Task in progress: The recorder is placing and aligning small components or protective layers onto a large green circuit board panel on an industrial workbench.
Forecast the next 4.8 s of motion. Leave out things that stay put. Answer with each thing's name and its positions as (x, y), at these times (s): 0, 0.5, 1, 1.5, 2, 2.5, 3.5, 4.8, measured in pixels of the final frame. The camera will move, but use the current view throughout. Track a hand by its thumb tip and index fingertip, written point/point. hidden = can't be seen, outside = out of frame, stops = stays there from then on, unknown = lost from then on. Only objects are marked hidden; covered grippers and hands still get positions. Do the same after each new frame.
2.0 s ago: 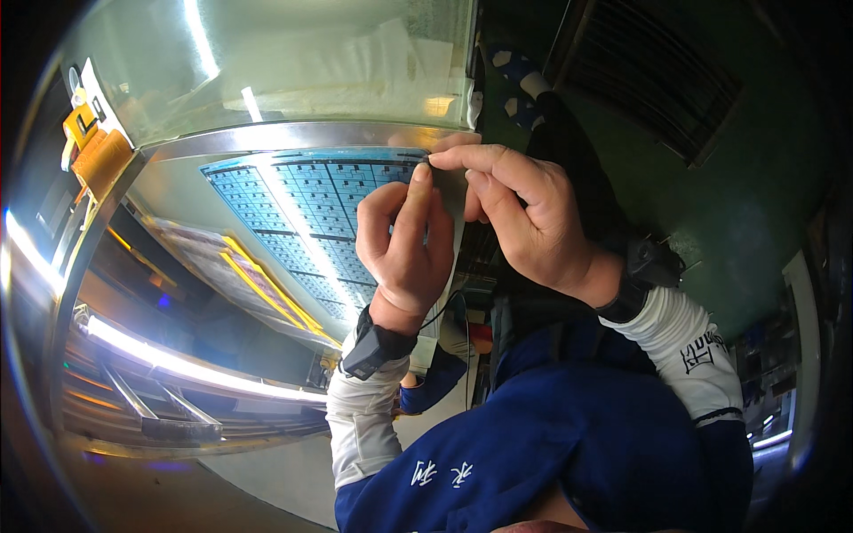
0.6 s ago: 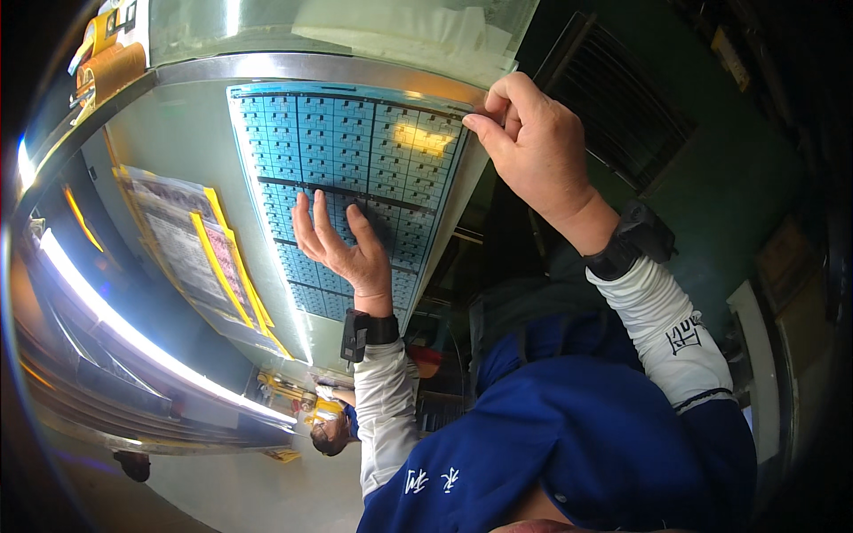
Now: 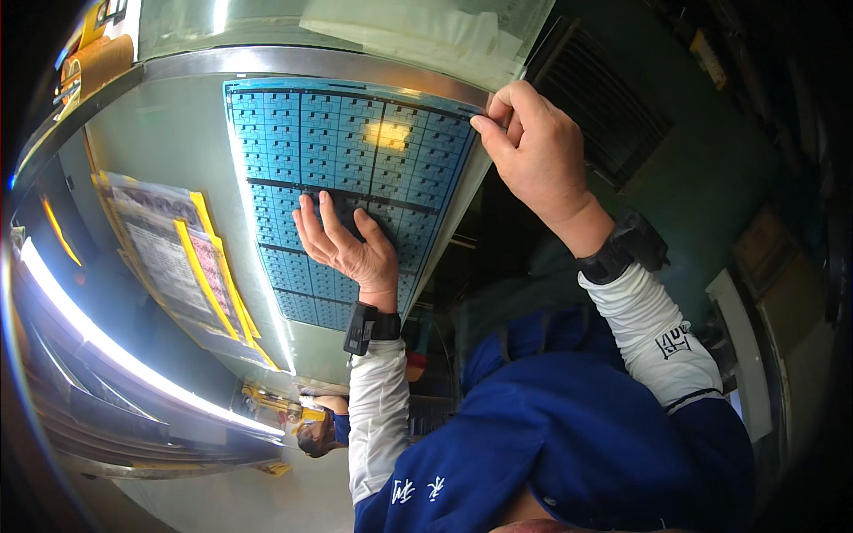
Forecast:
transparent film with black circuit pattern: (333, 251) (332, 252) (335, 250) (336, 249) (336, 248) (334, 250) (325, 251) (316, 249)
right hand: (480, 123)/(504, 118) (478, 119)/(494, 114) (482, 128)/(488, 116) (484, 122)/(491, 113) (484, 116)/(489, 112) (487, 113)/(489, 112) (480, 116)/(493, 113) (475, 133)/(480, 129)

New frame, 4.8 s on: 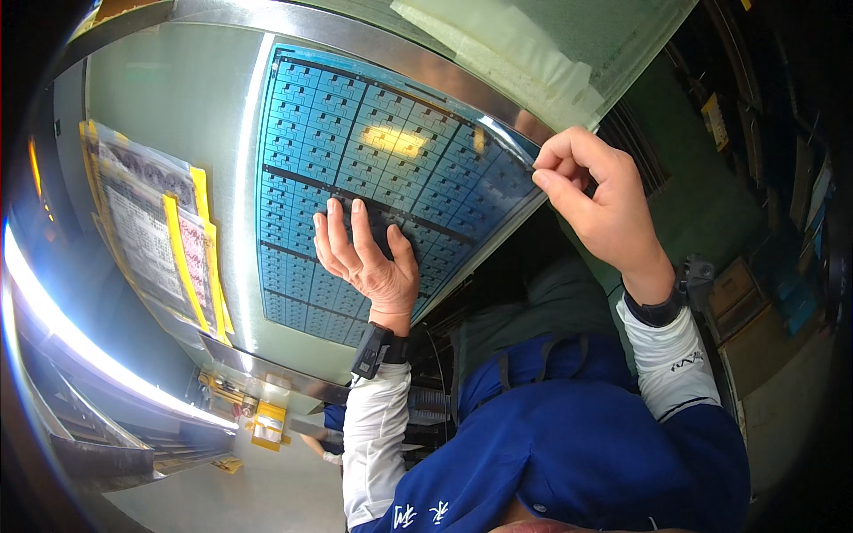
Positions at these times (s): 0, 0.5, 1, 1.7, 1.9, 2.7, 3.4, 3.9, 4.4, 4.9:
right hand: (541, 176)/(548, 173) (542, 181)/(548, 182) (547, 168)/(554, 171) (548, 166)/(555, 170) (544, 187)/(555, 191) (533, 200)/(543, 205) (541, 163)/(559, 167) (486, 138)/(505, 133) (477, 144)/(483, 131) (463, 137)/(424, 97)

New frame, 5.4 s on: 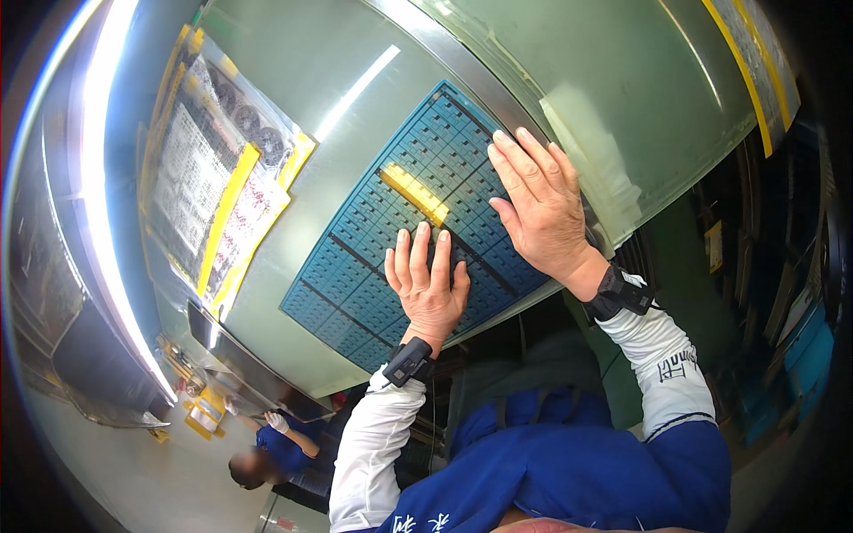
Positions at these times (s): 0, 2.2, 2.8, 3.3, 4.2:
right hand: (501, 201)/(495, 151) (461, 130)/(436, 103) (464, 132)/(434, 108) (456, 112)/(442, 78) (461, 105)/(442, 84)

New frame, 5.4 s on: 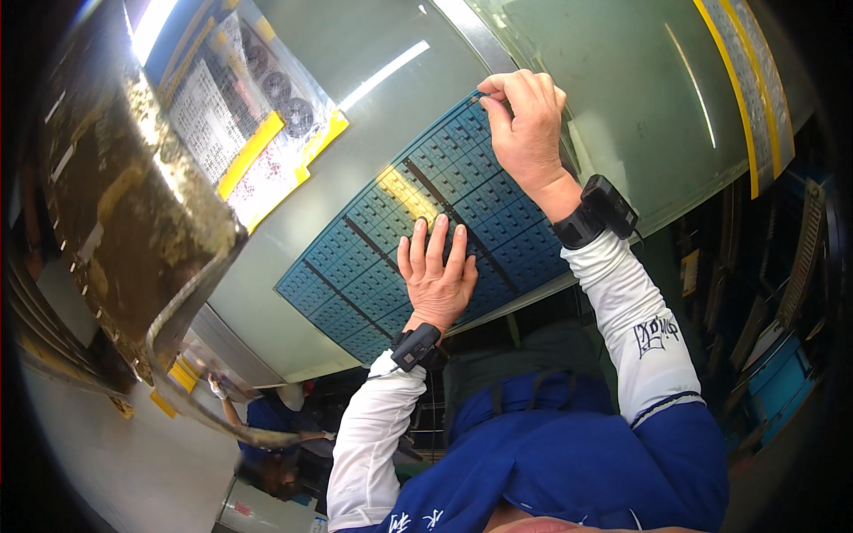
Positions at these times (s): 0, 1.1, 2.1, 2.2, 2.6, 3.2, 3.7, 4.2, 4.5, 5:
transparent film with black circuit pattern: (399, 269) (400, 269) (400, 266) (400, 267) (399, 268) (413, 289) (407, 282) (405, 289) (401, 281) (416, 266)
right hand: (488, 100)/(486, 93) (494, 111)/(494, 113) (489, 131)/(490, 125) (492, 107)/(495, 102) (488, 95)/(490, 94) (504, 123)/(501, 120) (541, 154)/(540, 151) (557, 164)/(551, 162) (553, 110)/(546, 107) (535, 76)/(533, 73)

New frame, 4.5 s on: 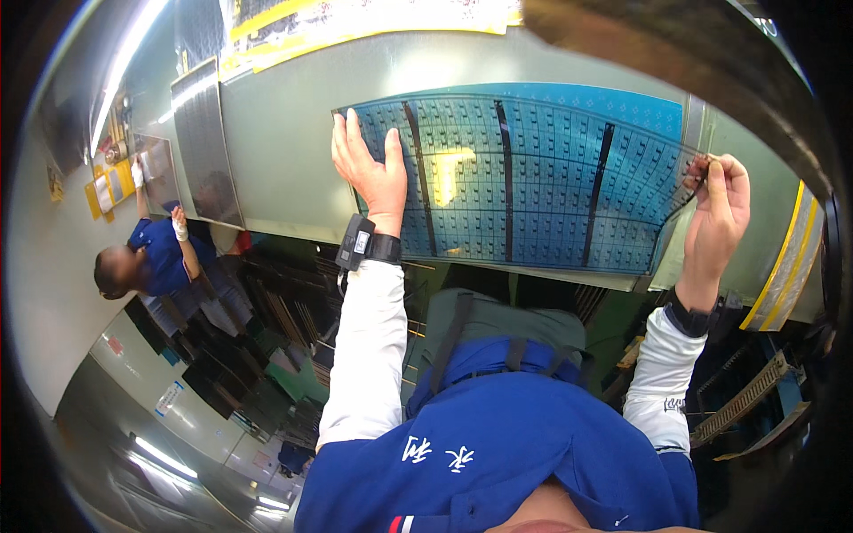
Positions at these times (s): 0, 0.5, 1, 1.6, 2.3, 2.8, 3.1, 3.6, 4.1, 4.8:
transparent film with black circuit pattern: (509, 183) (512, 180) (511, 179) (516, 179) (517, 180) (521, 176) (522, 177) (522, 181) (503, 176) (534, 199)
left hand: (395, 133)/(351, 113) (401, 131)/(355, 110) (379, 127)/(341, 104) (364, 123)/(366, 97) (335, 119)/(346, 106) (345, 121)/(347, 117) (350, 130)/(353, 125) (369, 217)/(372, 214) (354, 208)/(358, 208) (410, 276)/(404, 269)
right hand: (717, 165)/(713, 158) (698, 130)/(696, 127) (691, 129)/(689, 126) (698, 132)/(696, 129) (701, 129)/(700, 125) (703, 128)/(702, 124) (704, 128)/(704, 125) (703, 124)/(702, 120) (708, 119)/(707, 118) (721, 121)/(721, 121)

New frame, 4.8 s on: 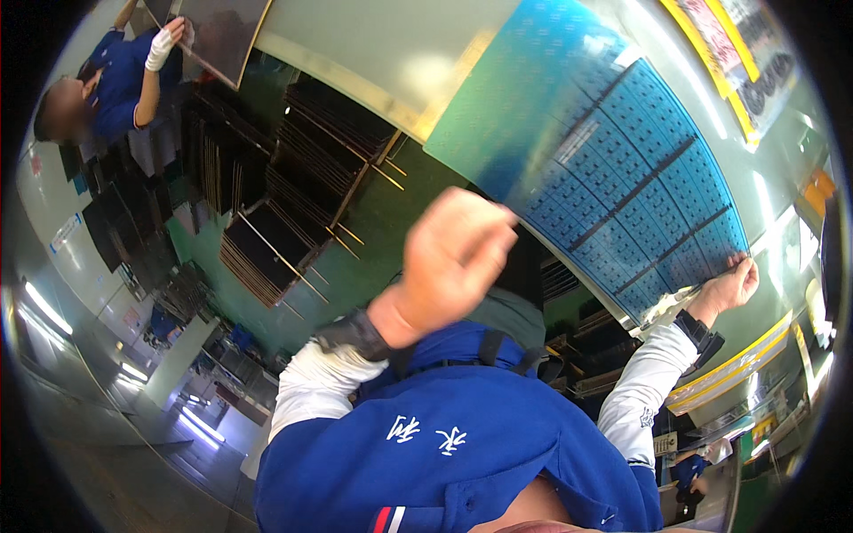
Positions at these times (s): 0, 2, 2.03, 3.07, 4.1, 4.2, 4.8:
transparent film with black circuit pattern: (613, 213) (619, 204) (619, 204) (603, 198) stops
left hand: (501, 229)/(509, 220) (447, 187)/(441, 176) (448, 188)/(442, 177) (442, 174)/(437, 169) (434, 181)/(426, 170) (435, 178)/(426, 167) (440, 176)/(434, 166)
right hand: (749, 260)/(749, 259) (765, 325)/(768, 317) (761, 323)/(764, 313) (753, 309)/(754, 304) stops

